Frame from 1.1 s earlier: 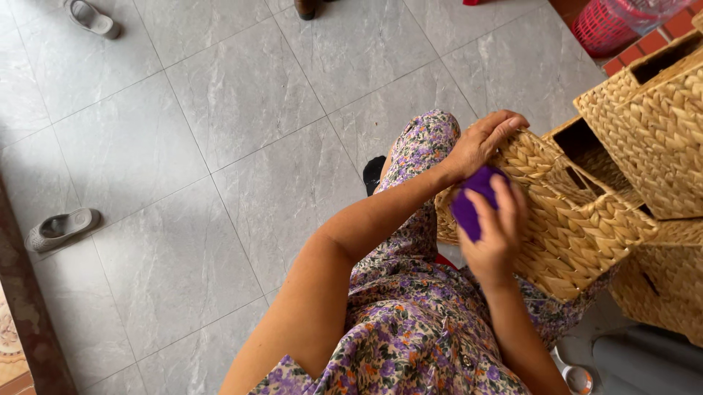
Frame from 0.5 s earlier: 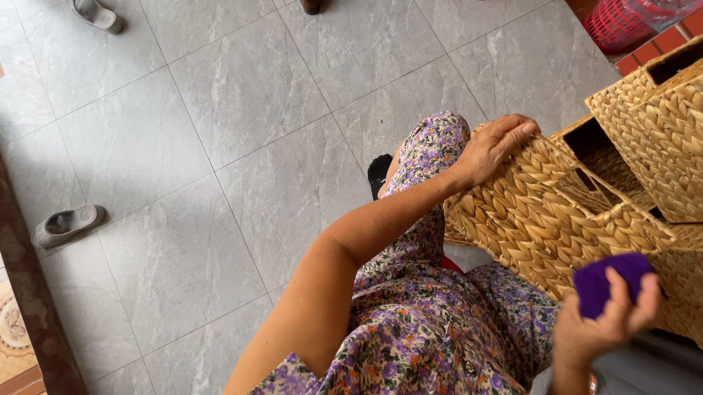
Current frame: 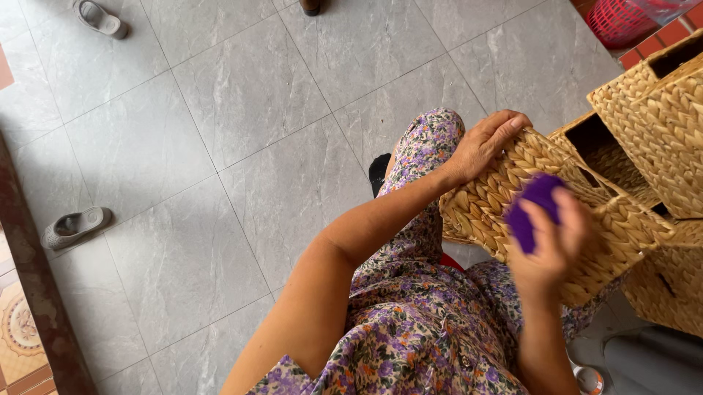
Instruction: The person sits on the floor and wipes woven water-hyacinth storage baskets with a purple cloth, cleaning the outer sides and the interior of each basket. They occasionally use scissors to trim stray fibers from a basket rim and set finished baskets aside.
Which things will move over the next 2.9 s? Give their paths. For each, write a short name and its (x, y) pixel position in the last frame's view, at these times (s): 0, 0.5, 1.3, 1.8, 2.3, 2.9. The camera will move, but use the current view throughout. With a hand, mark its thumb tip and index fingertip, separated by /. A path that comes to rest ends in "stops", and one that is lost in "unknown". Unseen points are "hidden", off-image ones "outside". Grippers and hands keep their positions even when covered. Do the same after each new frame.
woven water-hyacinth basket: (560, 214) (563, 220) (556, 209) (542, 214) (509, 204) (585, 226)
purple cloth: (534, 210) (478, 205) (487, 213) (582, 280) (590, 308) outside
left hand: (517, 121)/(529, 125) (519, 123)/(535, 127) (516, 115)/(527, 116) (531, 132)/(538, 120) (651, 224)/(606, 204) (487, 52)/(461, 94)
right hand: (518, 220)/(531, 207) (466, 220)/(481, 202) (472, 226)/(478, 210) (553, 283)/(568, 269) (587, 315)/(625, 302) outside

